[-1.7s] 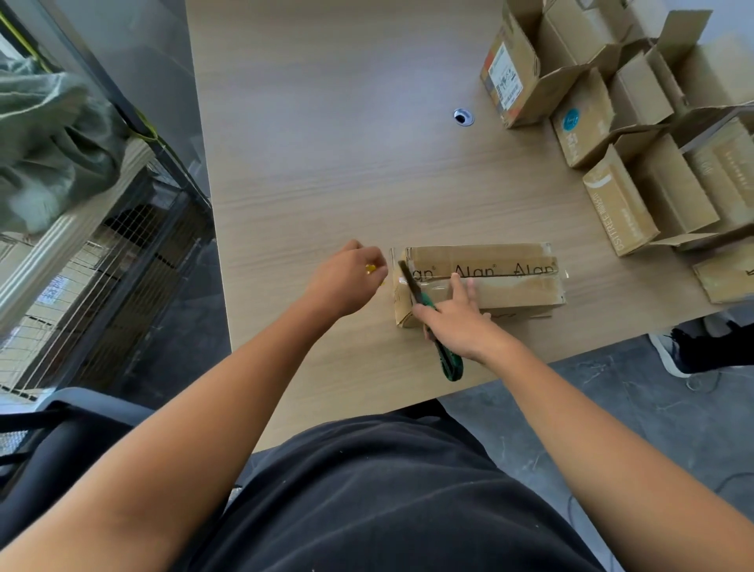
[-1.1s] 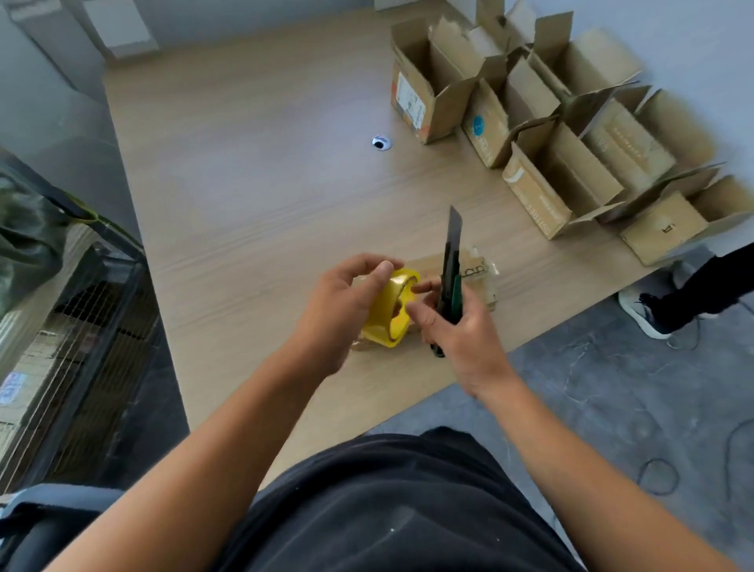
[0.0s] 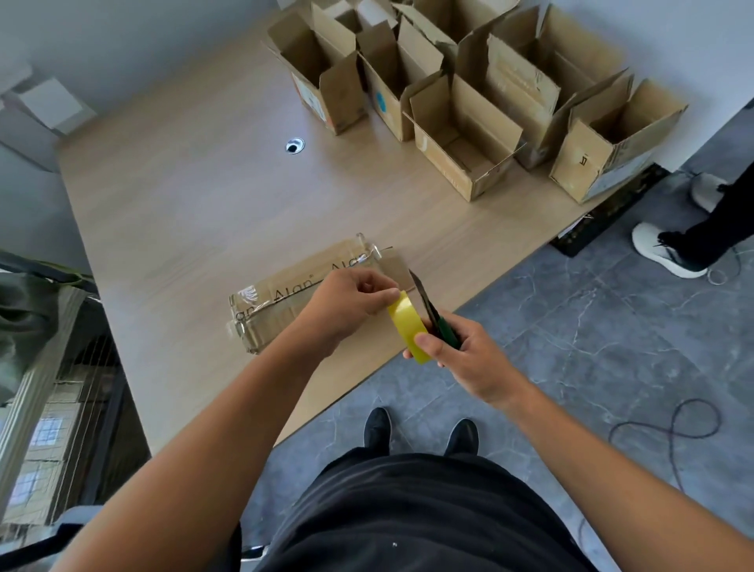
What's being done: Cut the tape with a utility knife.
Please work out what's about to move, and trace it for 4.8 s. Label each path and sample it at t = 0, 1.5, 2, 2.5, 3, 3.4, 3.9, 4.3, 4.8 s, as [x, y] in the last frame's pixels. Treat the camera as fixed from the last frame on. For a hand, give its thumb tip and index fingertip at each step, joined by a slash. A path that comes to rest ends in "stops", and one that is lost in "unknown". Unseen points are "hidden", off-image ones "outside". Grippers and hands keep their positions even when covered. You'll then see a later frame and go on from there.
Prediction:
yellow tape roll: [409, 327] [400, 330] [391, 332] [388, 347] [401, 356] [398, 351] [386, 367] [363, 355] [361, 362]
green utility knife: [437, 318] [434, 307] [420, 308] [415, 323] [422, 338] [431, 310] [366, 319] stops
left hand: [396, 293]/[396, 291] [346, 212]/[341, 217] [352, 231]/[347, 238] [316, 254]/[328, 239] [390, 330]/[389, 347] [393, 346]/[382, 342] [370, 340]/[347, 325] [354, 330]/[346, 329] [362, 325]/[359, 324]
right hand: [415, 334]/[407, 335] [410, 308]/[414, 329] [398, 309]/[402, 331] [394, 328]/[400, 348] [404, 345]/[402, 349] [421, 322]/[426, 335] [384, 324]/[390, 318] [378, 319]/[381, 304] [377, 319]/[383, 306]

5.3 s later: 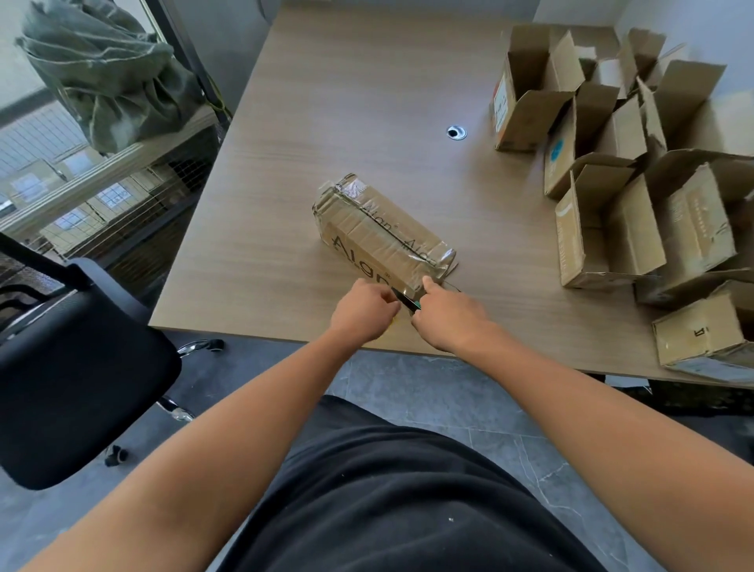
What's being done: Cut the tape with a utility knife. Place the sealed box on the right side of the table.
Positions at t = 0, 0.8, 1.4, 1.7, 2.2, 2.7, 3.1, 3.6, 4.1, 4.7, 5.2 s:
long cardboard box with black lettering: [384, 239] [392, 242] [392, 242] [392, 242] [388, 233] [390, 236] [388, 231] [385, 220] [385, 218] [373, 36] [374, 200]
yellow tape roll: [303, 307] [208, 273] [208, 277] stops
green utility knife: [408, 303] [284, 269] [269, 258] [282, 264] stops
left hand: [397, 300]/[394, 307] [244, 283]/[243, 284] [245, 283]/[236, 254] [286, 213]/[286, 199] [363, 190]/[353, 167] [349, 171]/[356, 186] [317, 177]/[343, 187] [392, 206]/[341, 192] [369, 181]/[351, 193] [299, 4]/[336, 32] [327, 135]/[348, 183]
right hand: [419, 310]/[425, 301] [280, 273]/[291, 280] [267, 268]/[284, 242] [325, 219]/[343, 191] [421, 238]/[443, 216] [408, 254]/[440, 226] [401, 265]/[433, 223] [408, 227]/[422, 206] [403, 213]/[410, 203] [449, 14]/[418, 34] [390, 142]/[401, 173]

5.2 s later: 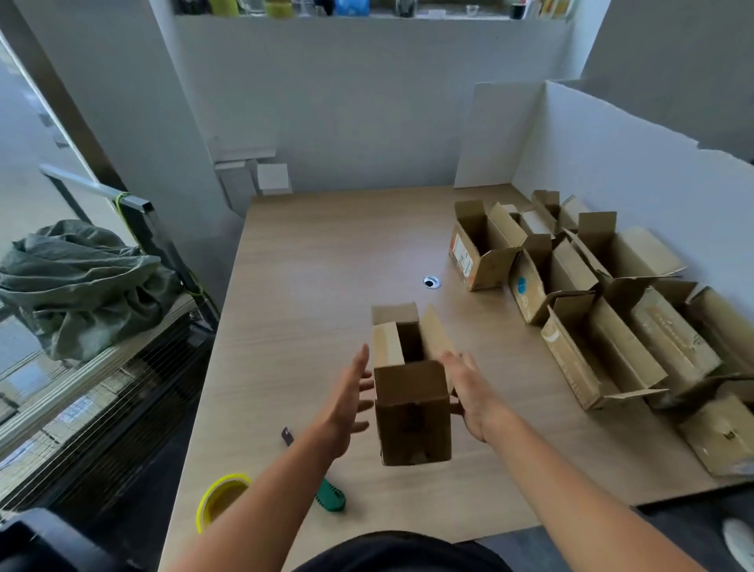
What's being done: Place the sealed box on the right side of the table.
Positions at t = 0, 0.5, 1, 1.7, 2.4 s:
long cardboard box with black lettering: [411, 387] [407, 386] [402, 390] [431, 371] [535, 323]
left hand: [368, 346]/[380, 373] [400, 423]/[365, 396] [383, 427]/[369, 388] [409, 405]/[397, 386] [519, 352]/[501, 350]
right hand: [431, 343]/[431, 356] [448, 436]/[448, 391] [403, 472]/[435, 407] [460, 433]/[468, 396] [572, 375]/[575, 346]

